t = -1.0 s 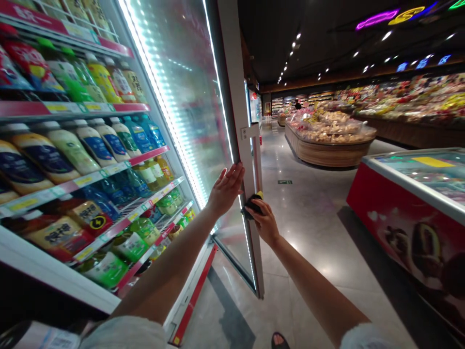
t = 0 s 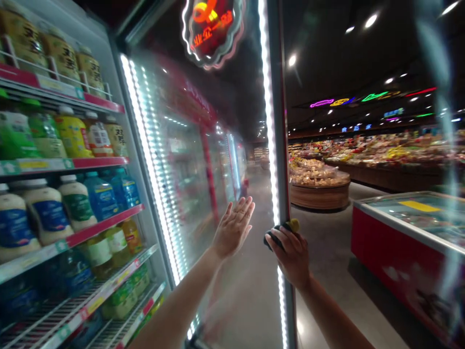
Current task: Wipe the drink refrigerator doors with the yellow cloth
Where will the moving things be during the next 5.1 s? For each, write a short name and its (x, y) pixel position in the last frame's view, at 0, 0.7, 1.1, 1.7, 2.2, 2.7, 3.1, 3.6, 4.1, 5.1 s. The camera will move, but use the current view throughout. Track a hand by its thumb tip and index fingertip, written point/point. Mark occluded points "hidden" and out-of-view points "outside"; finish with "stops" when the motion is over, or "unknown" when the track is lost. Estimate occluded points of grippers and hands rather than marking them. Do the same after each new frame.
yellow and dark gray cloth: (282, 233) (276, 171) (275, 138) (255, 119) (257, 107) (263, 101) (253, 106) (249, 106) (237, 110) (218, 116)
glass refrigerator door with LED strips: (218, 199) (207, 202) (208, 192) (210, 182) (214, 181) (216, 183) (219, 185) (220, 185) (212, 188) (206, 189)
left hand: (248, 225)/(254, 203) (255, 199)/(257, 185) (255, 170)/(257, 156) (245, 147)/(244, 131) (240, 139)/(240, 124) (241, 140)/(241, 124) (236, 139)/(234, 124) (229, 140)/(226, 126) (219, 144)/(217, 129) (197, 148)/(193, 133)
right hand: (276, 243)/(262, 236) (277, 180)/(266, 171) (278, 143)/(269, 128) (250, 125)/(257, 109) (252, 112)/(249, 101) (256, 108)/(256, 97) (248, 113)/(244, 101) (246, 114)/(240, 101) (232, 115)/(228, 106) (210, 116)/(205, 107)

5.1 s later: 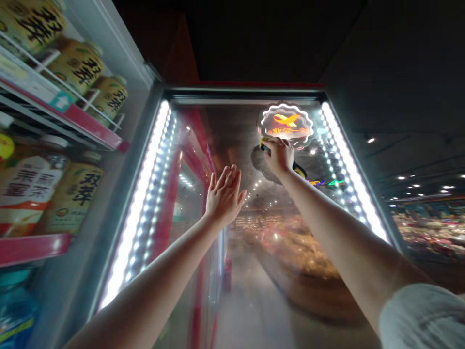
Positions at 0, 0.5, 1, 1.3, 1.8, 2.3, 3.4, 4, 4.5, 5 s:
yellow and dark gray cloth: (276, 154) (263, 154) (254, 158) (236, 175) (224, 177) (208, 179) (183, 174) (187, 196) (222, 196) (258, 194)
glass refrigerator door with LED strips: (251, 276) (248, 277) (241, 282) (235, 296) (230, 293) (226, 293) (218, 290) (229, 297) (236, 299) (244, 288)
left hand: (244, 190)/(243, 168) (226, 192)/(225, 171) (218, 204)/(216, 183) (212, 218)/(210, 194) (202, 223)/(199, 200) (192, 227)/(186, 203) (183, 236)/(169, 209) (184, 232)/(157, 209) (195, 218)/(188, 193) (221, 207)/(218, 185)
right hand: (266, 153)/(260, 144) (250, 153)/(244, 143) (240, 157)/(234, 146) (224, 177)/(215, 169) (211, 177)/(202, 169) (192, 179)/(184, 175) (165, 177)/(152, 173) (179, 200)/(161, 200) (207, 199)/(200, 188) (245, 192)/(235, 184)

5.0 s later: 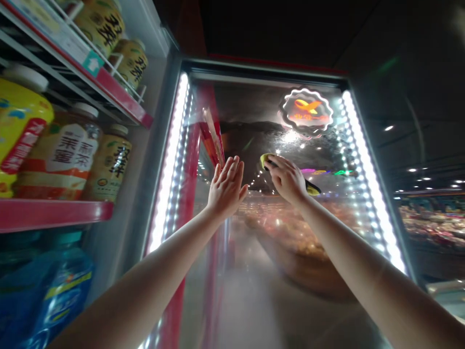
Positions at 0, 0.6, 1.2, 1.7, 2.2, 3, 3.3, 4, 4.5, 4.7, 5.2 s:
yellow and dark gray cloth: (283, 173) (312, 165) (318, 181) (327, 180) (346, 176) (356, 196) (341, 194) (333, 208) (296, 205) (270, 217) (258, 215)
glass refrigerator door with LED strips: (272, 257) (269, 241) (265, 233) (267, 224) (274, 219) (282, 225) (277, 231) (267, 244) (267, 259) (263, 266) (269, 275)
left hand: (246, 184)/(243, 162) (272, 181)/(271, 159) (286, 186)/(287, 166) (303, 193)/(307, 172) (312, 193)/(314, 174) (319, 199)/(324, 178) (313, 202)/(317, 182) (279, 212)/(284, 190) (256, 222)/(259, 199) (244, 226)/(248, 202) (222, 231)/(226, 207)
right hand: (269, 170)/(259, 162) (298, 164)/(292, 151) (308, 178)/(301, 166) (319, 177)/(313, 166) (337, 170)/(330, 160) (347, 194)/(342, 182) (339, 197)/(336, 182) (321, 203)/(318, 188) (286, 203)/(283, 187) (261, 216)/(254, 200) (246, 209)/(238, 193)

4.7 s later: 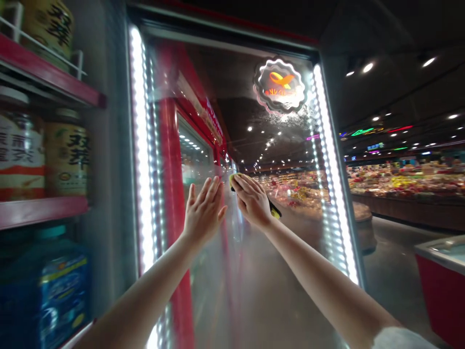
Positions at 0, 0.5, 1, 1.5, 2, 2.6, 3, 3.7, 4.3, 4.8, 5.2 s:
yellow and dark gray cloth: (251, 193) (237, 192) (218, 198) (198, 192) (190, 203) (192, 197) (201, 196) (249, 207) (271, 195) (296, 186) (321, 193)
glass refrigerator door with LED strips: (243, 238) (249, 245) (250, 244) (246, 242) (244, 247) (248, 244) (245, 244) (248, 249) (254, 230) (254, 220) (255, 215)
left hand: (224, 204)/(225, 181) (203, 212)/(203, 188) (181, 219)/(176, 195) (168, 227)/(160, 201) (161, 235)/(142, 208) (162, 238)/(144, 212) (172, 235)/(156, 210) (209, 223)/(200, 199) (244, 211)/(242, 187) (267, 203)/(268, 180) (279, 203)/(283, 180)
right hand: (242, 193)/(232, 177) (226, 188)/(215, 173) (204, 194)/(188, 182) (178, 190)/(161, 181) (165, 205)/(146, 203) (171, 208)/(153, 204) (185, 203)/(168, 193) (235, 199)/(225, 182) (259, 191)/(250, 176) (287, 183)/(279, 169) (311, 185)/(307, 171)

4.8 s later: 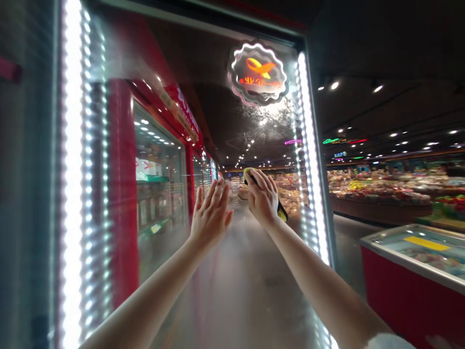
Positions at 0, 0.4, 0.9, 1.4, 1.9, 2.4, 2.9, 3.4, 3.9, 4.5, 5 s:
yellow and dark gray cloth: (262, 191) (288, 198) (294, 191) (300, 190) (306, 189) (299, 204) (292, 204) (281, 207) (263, 214) (238, 243) (222, 247)
glass refrigerator door with LED strips: (211, 228) (213, 223) (223, 213) (228, 211) (232, 218) (232, 225) (232, 227) (234, 232) (232, 235) (231, 241) (228, 246)
left hand: (230, 209)/(229, 184) (244, 208)/(246, 184) (265, 209)/(271, 187) (267, 211)/(274, 190) (269, 216)/(275, 194) (262, 230)/(266, 209) (260, 233)/(264, 212) (253, 241)/(257, 217) (229, 252)/(229, 223) (200, 264)/(198, 230) (181, 276)/(176, 242)
right hand: (254, 187)/(246, 172) (279, 190)/(276, 175) (282, 185)/(279, 172) unknown

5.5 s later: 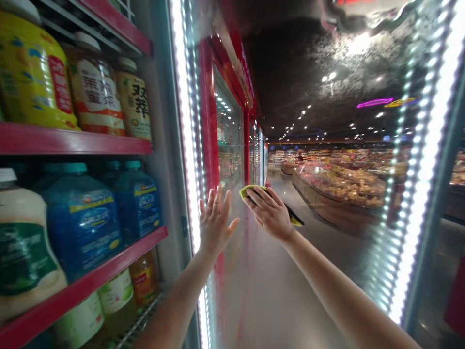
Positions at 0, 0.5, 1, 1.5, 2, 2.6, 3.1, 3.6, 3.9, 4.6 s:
yellow and dark gray cloth: (269, 203) (251, 204) (230, 201) (225, 198) (224, 206) (230, 237) (246, 229) (267, 226) (283, 241) (328, 223)
glass refrigerator door with LED strips: (291, 199) (285, 199) (274, 202) (272, 200) (274, 205) (273, 207) (273, 206) (276, 207) (282, 206) (288, 201)
left hand: (235, 216)/(229, 190) (225, 220)/(219, 197) (209, 229)/(201, 204) (203, 229)/(193, 205) (201, 233)/(188, 209) (190, 237)/(188, 216) (206, 238)/(205, 216) (235, 241)/(229, 219) (248, 242)/(244, 220) (278, 243)/(276, 219)
right hand: (253, 206)/(241, 195) (236, 210)/(223, 200) (217, 205)/(203, 195) (207, 201)/(194, 196) (204, 215)/(196, 210) (212, 245)/(200, 241) (232, 235)/(220, 228) (257, 229)/(244, 217) (273, 236)/(264, 221) (313, 227)/(310, 210)

